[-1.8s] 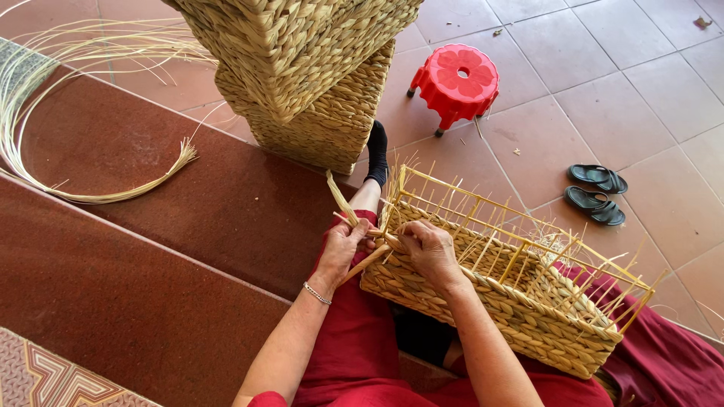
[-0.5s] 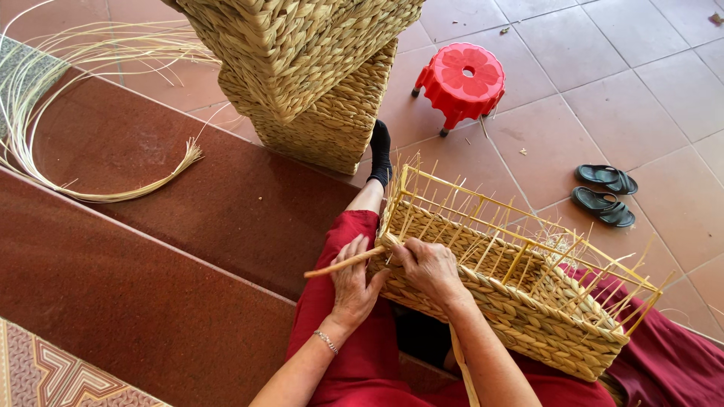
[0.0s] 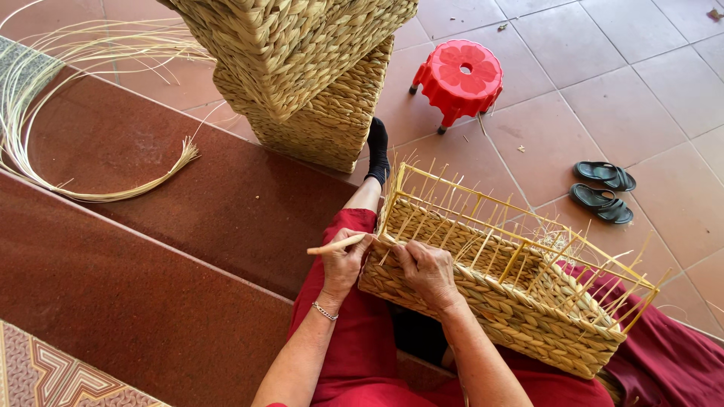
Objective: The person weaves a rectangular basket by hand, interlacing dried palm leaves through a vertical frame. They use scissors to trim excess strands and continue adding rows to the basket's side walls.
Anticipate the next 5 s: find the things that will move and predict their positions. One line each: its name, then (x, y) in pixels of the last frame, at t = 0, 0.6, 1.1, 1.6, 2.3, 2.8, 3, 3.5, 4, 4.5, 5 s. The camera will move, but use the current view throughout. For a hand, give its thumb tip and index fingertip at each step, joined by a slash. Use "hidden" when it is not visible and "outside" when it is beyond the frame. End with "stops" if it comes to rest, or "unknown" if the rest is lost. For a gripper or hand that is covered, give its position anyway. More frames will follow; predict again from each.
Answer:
long tapered dried leaf strand: hidden hidden (392, 247) (397, 254) (403, 263) (404, 258) (400, 264) (515, 350) (556, 319) (415, 245) (401, 242)
short dried leaf strand: (337, 244) (363, 203) (392, 210) (389, 224) (421, 246) (416, 251) (416, 253) (408, 248) (418, 272) (412, 268) (400, 268)
left hand: (372, 233)/(370, 235) (381, 222)/(371, 212) (383, 225)/(394, 215) (393, 223)/(396, 210) (394, 229)/(390, 225) (400, 233)/(401, 231) (394, 234)/(404, 231) (400, 230)/(401, 232) (403, 255)/(393, 241) (405, 242)/(399, 234) (387, 248)/(387, 243)
right hand: (397, 246)/(408, 257) (393, 250)/(399, 241) (401, 230)/(405, 211) (396, 232)/(399, 223) (415, 272)/(411, 266) (414, 267)/(417, 261) (408, 270)/(410, 269) (417, 256)/(421, 255) (427, 239)/(433, 246) (424, 247)/(429, 251) (409, 241)/(425, 249)

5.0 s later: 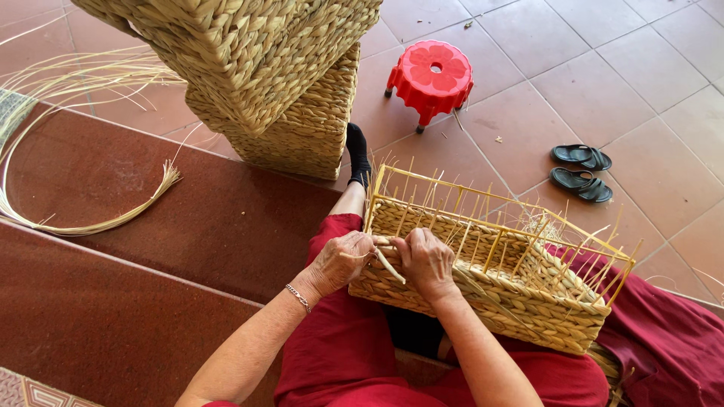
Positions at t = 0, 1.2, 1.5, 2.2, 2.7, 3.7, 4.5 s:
partly woven rectangular basket with yellow frame: (489, 262) (491, 263) (493, 264) (481, 261) (446, 254) (501, 269) (501, 269)
long tapered dried leaf strand: (387, 241) (489, 344) (411, 255) (446, 287) (420, 293) (468, 297) (468, 297)
short dried leaf strand: (388, 266) (390, 268) (410, 244) hidden hidden hidden hidden
bent dried leaf strand: hidden hidden hidden hidden hidden outside (537, 406)
left hand: (374, 248)/(372, 243) (391, 246)/(393, 239) (393, 251)/(395, 244) (374, 241)/(376, 234) (357, 231)/(353, 225) (477, 321)/(490, 340) (461, 339)/(463, 338)
right hand: (395, 239)/(411, 245) (400, 262)/(397, 249) (416, 250)/(426, 243) (501, 284)/(512, 293) (586, 352)/(584, 335) outside (595, 366)/(582, 351)

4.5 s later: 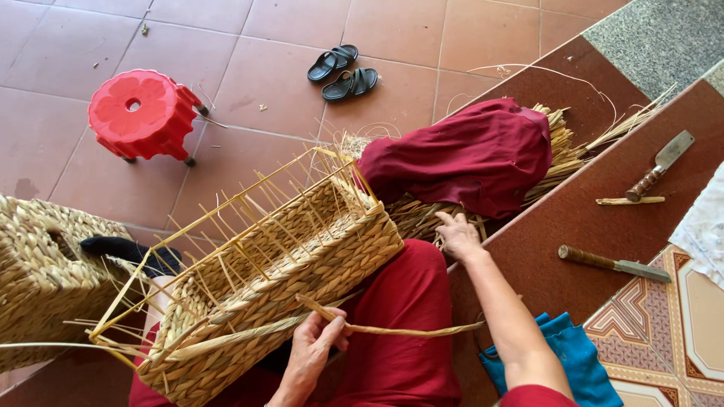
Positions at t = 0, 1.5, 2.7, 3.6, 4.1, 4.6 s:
partly woven rectangular basket with yellow frame: (255, 277) (255, 277) (255, 277) (257, 273) (265, 269) (272, 264)
long tapered dried leaf strand: (249, 335) (249, 335) (249, 335) (303, 337) (198, 360) (294, 320)
bent dried leaf strand: (402, 331) (403, 349) (441, 380) hidden hidden hidden
long pale dried leaf strand: hidden (555, 300) (508, 247) (327, 282) (340, 255) (349, 251)
long yellowish dried leaf strand: hidden (556, 277) (432, 277) stops
left hand: (339, 320)/(343, 314) (331, 320)/(343, 318) (304, 383)/(311, 365) (190, 359)/(183, 357) (195, 334)/(188, 335) (198, 312)/(199, 309)
right hand: (444, 228)/(431, 224) outside (399, 261)/(394, 248) (196, 333)/(196, 326) (210, 332)/(210, 327) (239, 325)/(226, 322)

